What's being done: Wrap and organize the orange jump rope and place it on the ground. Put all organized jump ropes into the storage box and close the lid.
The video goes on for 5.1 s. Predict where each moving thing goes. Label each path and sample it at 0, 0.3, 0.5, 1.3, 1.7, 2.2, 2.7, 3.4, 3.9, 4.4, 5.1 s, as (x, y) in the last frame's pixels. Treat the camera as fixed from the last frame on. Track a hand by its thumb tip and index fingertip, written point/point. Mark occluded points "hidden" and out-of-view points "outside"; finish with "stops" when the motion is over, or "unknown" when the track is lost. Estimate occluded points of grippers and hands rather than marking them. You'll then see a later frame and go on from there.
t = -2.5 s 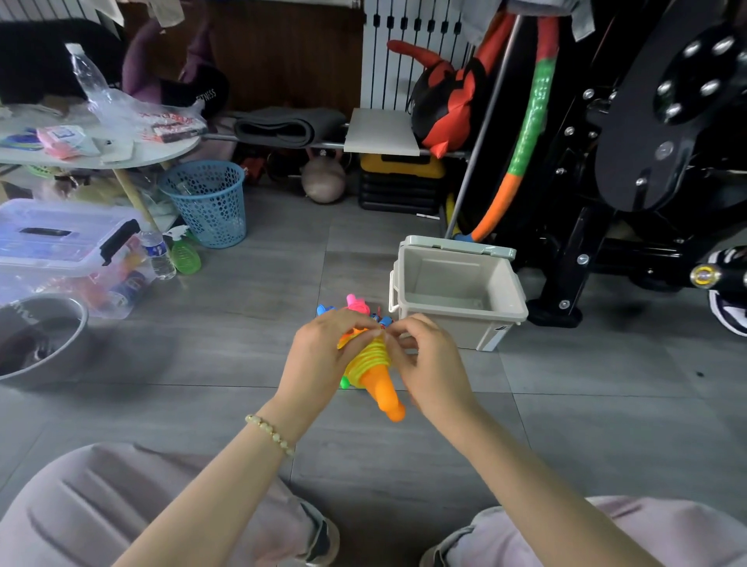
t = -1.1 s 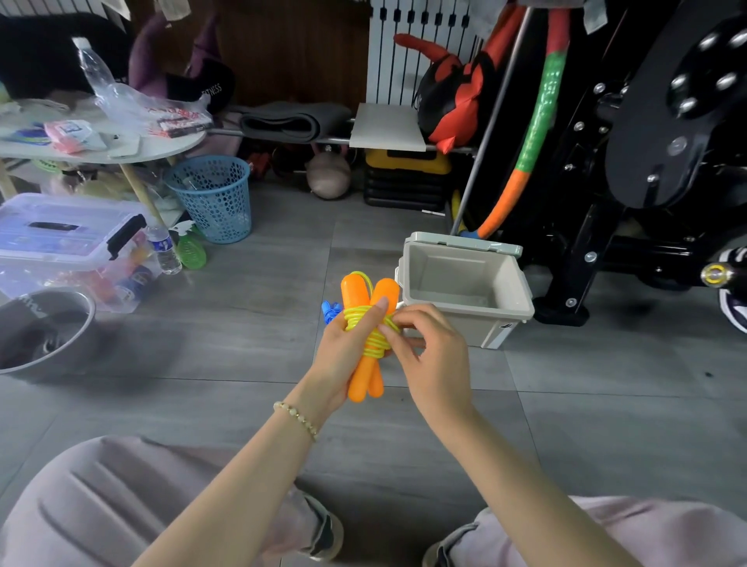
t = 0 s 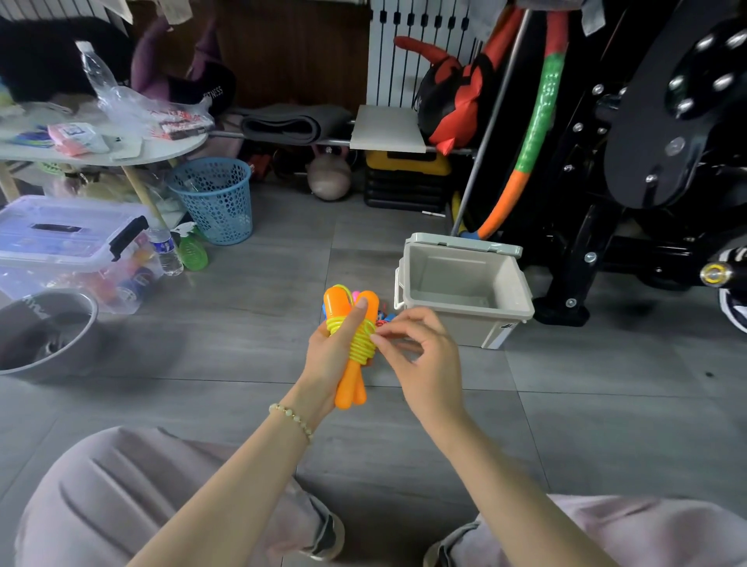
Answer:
orange jump rope with yellow cord: (351, 341) (353, 338) (349, 338) (369, 316) (452, 265) (410, 283) (364, 350) (432, 229) (460, 289) (458, 297) (460, 306)
green jump rope: (344, 369) (344, 369) (344, 369) (344, 369) (344, 369) (344, 369) (344, 369) (387, 248) (438, 298) stops
left hand: (367, 299)/(377, 320) (376, 301)/(378, 315) (375, 305)/(372, 320) (384, 275)/(389, 307) (445, 222)/(452, 249) (367, 272)/(365, 285) (334, 345)/(336, 357) (395, 222)/(384, 244) (440, 279)/(436, 289) (440, 283)/(437, 283) (367, 274)/(352, 272)
right hand: (373, 335)/(375, 329) (367, 330)/(376, 332) (370, 331)/(375, 343) (401, 313)/(405, 331) (455, 252)/(441, 262) (404, 277)/(402, 282) (356, 344)/(358, 346) (433, 225)/(425, 231) (460, 283)/(458, 290) (453, 292)/(461, 295) (389, 273)/(388, 255)

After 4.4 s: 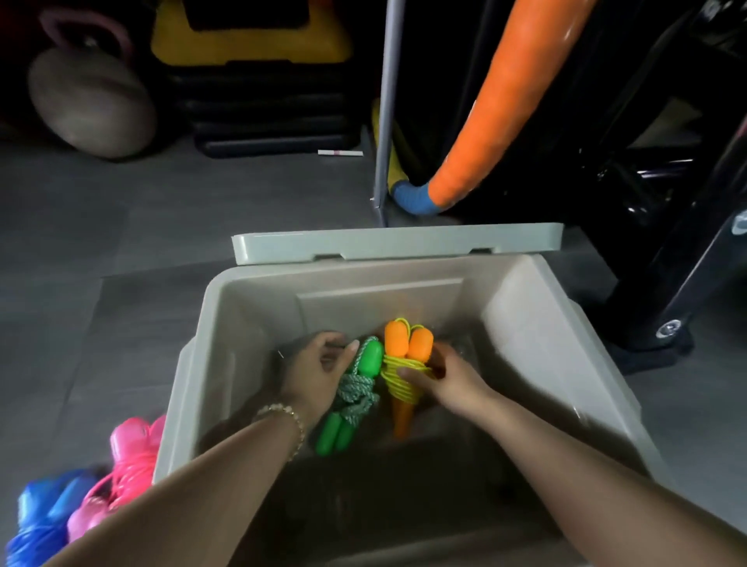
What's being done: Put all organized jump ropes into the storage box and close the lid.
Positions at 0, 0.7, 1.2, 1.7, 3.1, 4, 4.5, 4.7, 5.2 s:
orange jump rope with yellow cord: (405, 374) (414, 400) stops
green jump rope: (354, 394) (341, 412) stops
blue jump rope with blue cord: (42, 532) (42, 532) (42, 532) outside (330, 386) stops
pink jump rope with braided cord: (89, 518) (89, 518) (89, 518) outside (404, 372) (386, 382) stops
blue jump rope with red cord: outside outside outside outside outside outside outside (185, 554) (187, 510)
left hand: (356, 346)/(349, 342) outside outside outside (329, 372)/(317, 332) outside outside outside (141, 448)/(144, 466)
right hand: (389, 371)/(414, 355) outside outside/(119, 519) outside/(90, 526) (394, 352)/(417, 322) outside outside (155, 542)/(195, 550) (170, 496)/(190, 485)

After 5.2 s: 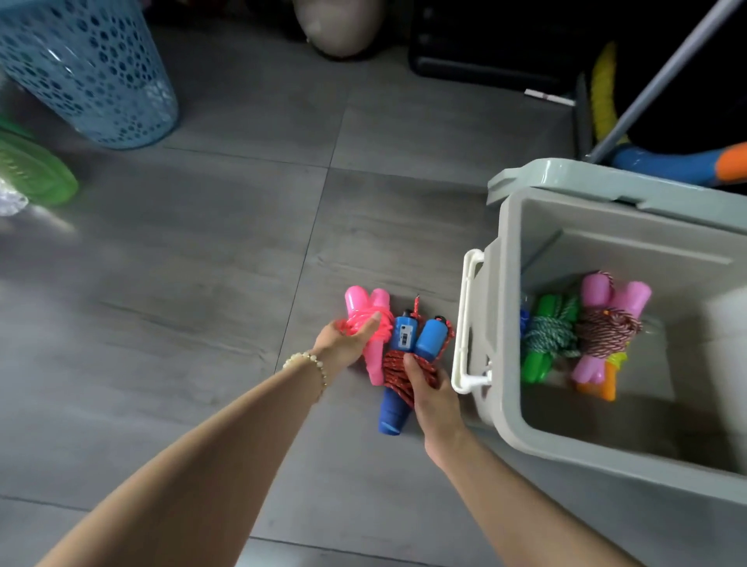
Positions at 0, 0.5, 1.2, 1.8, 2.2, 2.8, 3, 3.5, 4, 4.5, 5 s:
pink jump rope with pink cord: (369, 326) (226, 283) (622, 293) (603, 325) (603, 325) (603, 325) (603, 325) hidden hidden hidden hidden
blue jump rope with red cord: (409, 372) (355, 342) outside (733, 372) (733, 372) (733, 372) (733, 372) hidden hidden hidden hidden
pale green box lid: (630, 189) (630, 189) (630, 189) (630, 189) (634, 213) (573, 275) (720, 200) (621, 436) (510, 459) (513, 449) (533, 431)
left hand: (378, 315)/(364, 329) (269, 257)/(239, 270) (650, 273)/(609, 282) (669, 271)/(658, 239) (697, 237)/(645, 187) (745, 323)/(647, 240) unknown
right hand: (404, 357)/(408, 355) (351, 327)/(358, 317) outside (744, 313)/outside outside outside unknown

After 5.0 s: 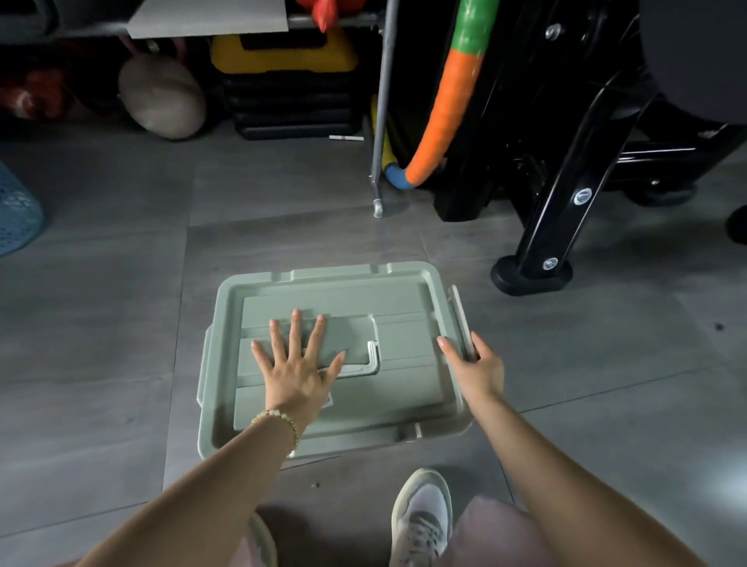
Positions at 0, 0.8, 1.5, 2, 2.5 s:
grey storage box: (336, 383) (336, 383) (336, 383) (317, 363) (335, 291)
pale green box lid: (335, 357) (348, 351) (343, 330) (339, 331) (346, 270)
left hand: (342, 353)/(320, 312) (237, 355)/(213, 346) (230, 346)/(207, 349) (303, 385)/(296, 351) (318, 308)/(305, 288)
right hand: (438, 339)/(451, 339) (290, 368)/(303, 332) (293, 352)/(304, 320) (336, 359)/(353, 335) (372, 298)/(378, 270)

